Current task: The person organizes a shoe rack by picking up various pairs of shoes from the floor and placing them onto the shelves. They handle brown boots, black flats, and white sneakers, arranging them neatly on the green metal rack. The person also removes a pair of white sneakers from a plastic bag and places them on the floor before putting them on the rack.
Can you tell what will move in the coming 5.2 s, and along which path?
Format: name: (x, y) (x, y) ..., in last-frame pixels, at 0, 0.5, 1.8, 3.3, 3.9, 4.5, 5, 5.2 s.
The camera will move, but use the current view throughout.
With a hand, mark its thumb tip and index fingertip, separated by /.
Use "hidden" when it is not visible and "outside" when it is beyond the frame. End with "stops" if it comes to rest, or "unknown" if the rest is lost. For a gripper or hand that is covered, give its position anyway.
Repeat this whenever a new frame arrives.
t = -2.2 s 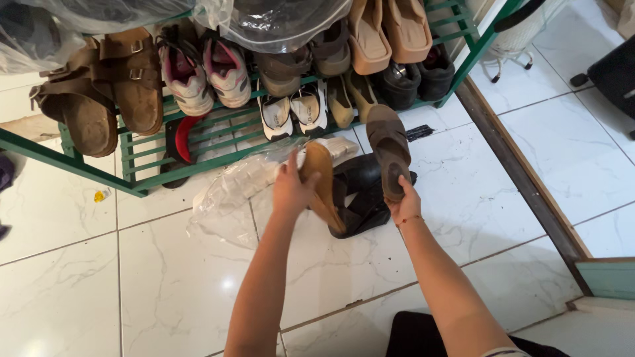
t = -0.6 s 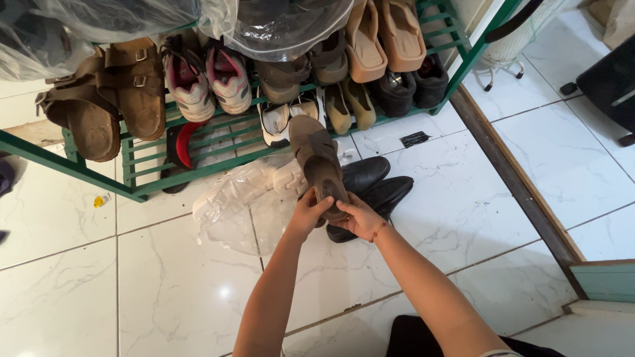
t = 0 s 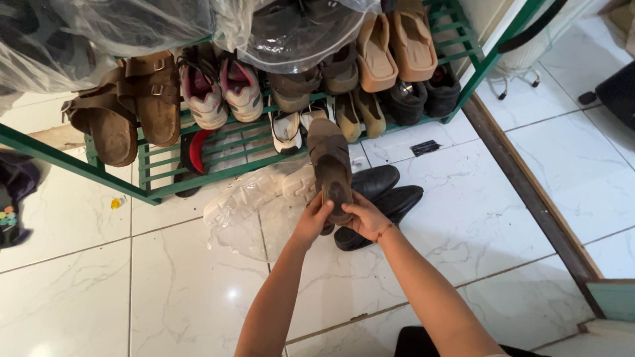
brown heeled sandal: (330, 169) (334, 174) outside hidden hidden hidden hidden hidden
left hand: (329, 203)/(329, 191) (329, 211)/(325, 197) outside unknown
right hand: (344, 205)/(338, 189) (338, 214)/(336, 190) outside unknown

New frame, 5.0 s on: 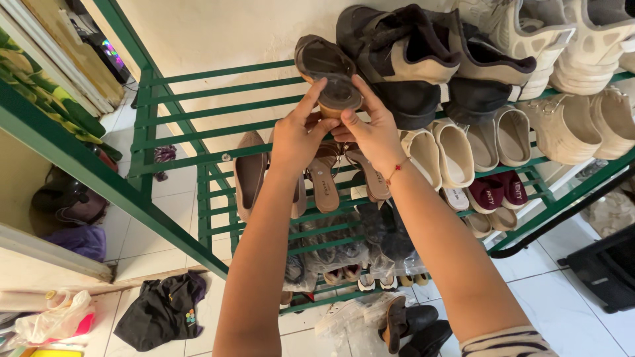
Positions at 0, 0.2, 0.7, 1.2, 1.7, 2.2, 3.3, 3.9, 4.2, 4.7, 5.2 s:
left hand: (337, 123)/(322, 79) (341, 123)/(322, 76) (332, 122)/(301, 86) (361, 186)/(346, 165) (399, 216)/(385, 199) (437, 258)/(422, 243) (409, 288)/(400, 278) (400, 291)/(393, 281) (416, 294)/(409, 286) (411, 303)/(406, 297) (379, 303)/(376, 298)
right hand: (345, 111)/(356, 77) (348, 109)/(359, 77) (351, 128)/(359, 103) (392, 169)/(389, 161) (483, 197)/(477, 189) (535, 230)/(525, 206) (506, 269)/(495, 245) (492, 281)/(483, 260) (495, 277)/(484, 258) (454, 291)/(450, 277) (415, 292)/(414, 283)

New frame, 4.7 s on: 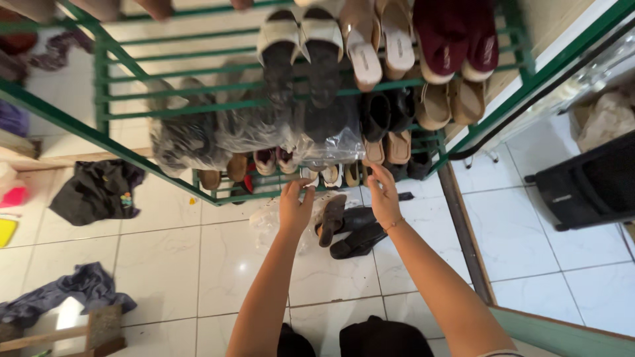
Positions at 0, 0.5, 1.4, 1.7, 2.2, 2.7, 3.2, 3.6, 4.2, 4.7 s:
brown heeled sandal: (330, 218) (330, 218) (322, 211) (323, 210) (326, 216) (339, 215) (331, 211) (336, 218) (350, 200) (310, 165)
left hand: (311, 186)/(308, 180) (307, 199)/(305, 195) (316, 236)/(302, 220) (319, 236)/(305, 223) (326, 244)/(324, 234) (328, 243)/(331, 233) (326, 240)/(326, 227) (326, 249)/(326, 233) (336, 249)/(335, 225) (293, 229)/(296, 201)
right hand: (370, 178)/(370, 165) (348, 190)/(350, 182) (350, 210)/(352, 202) (352, 212)/(354, 205) (346, 217)/(348, 211) (335, 222)/(333, 221) (329, 224)/(330, 215) (332, 230)/(329, 225) (346, 218)/(340, 215) (304, 192)/(304, 184)

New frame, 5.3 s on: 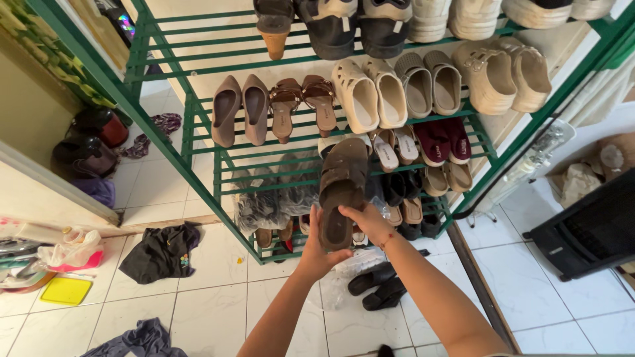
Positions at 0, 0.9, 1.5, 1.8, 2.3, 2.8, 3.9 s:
brown heeled sandal: (341, 192) (313, 120) (220, 48) (225, 24) (230, 20) stops
left hand: (352, 254)/(312, 206) (326, 174)/(303, 155) (241, 97)/(214, 78) (246, 60)/(221, 41) (251, 49)/(228, 31) (245, 67)/(210, 32) (316, 147)/(320, 144)
right hand: (342, 208)/(340, 204) (342, 157)/(338, 141) (327, 107)/(334, 76) (303, 101)/(303, 62) (303, 102)/(301, 55) (304, 104)/(299, 55) (384, 147)/(385, 125)

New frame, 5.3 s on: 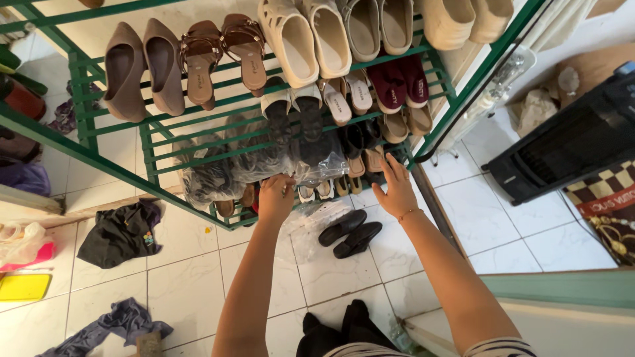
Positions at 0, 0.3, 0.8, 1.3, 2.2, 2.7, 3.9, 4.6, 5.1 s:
black flat shoe: (342, 227) (342, 227) (342, 227) (342, 227) (342, 227) (334, 230) (331, 233) (339, 223) (347, 214)
black flat shoe: (357, 240) (357, 240) (357, 240) (357, 240) (357, 240) (347, 243) (357, 245) (362, 254) (362, 254)
left hand: (290, 187)/(292, 183) (293, 199)/(295, 196) (317, 213)/(320, 210) (316, 216)/(318, 214) (319, 238)/(319, 233) (319, 247)/(311, 238) (318, 247)/(314, 247) (324, 245)/(321, 241) (325, 245)/(320, 241)
right hand: (374, 185)/(380, 160) (369, 201)/(374, 178) (370, 216)/(372, 196) (355, 219)/(357, 202) (353, 235)/(362, 220) (354, 246)/(366, 249) (356, 237)/(360, 236) (352, 218)/(360, 213) (362, 211)/(370, 205)

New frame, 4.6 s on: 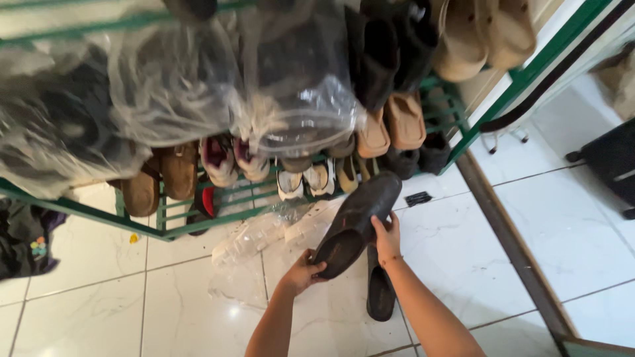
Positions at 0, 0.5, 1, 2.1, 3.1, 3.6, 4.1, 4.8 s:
black flat shoe: (355, 225) (389, 197) (465, 49) outside outside outside outside outside
left hand: (325, 263)/(320, 254) (327, 269)/(317, 258) (306, 271)/(287, 248) (175, 194)/(186, 187) (98, 99)/(115, 111) (111, 118)/(121, 113) (94, 110)/(56, 85) (110, 75)/(111, 65)
right hand: (374, 218)/(387, 209) (405, 200)/(417, 190) (420, 141)/(441, 124) (275, 40)/(304, 37) (239, 29)/(264, 14) (218, 39)/(245, 18) (217, 51)/(245, 29) (277, 49)/(308, 17)

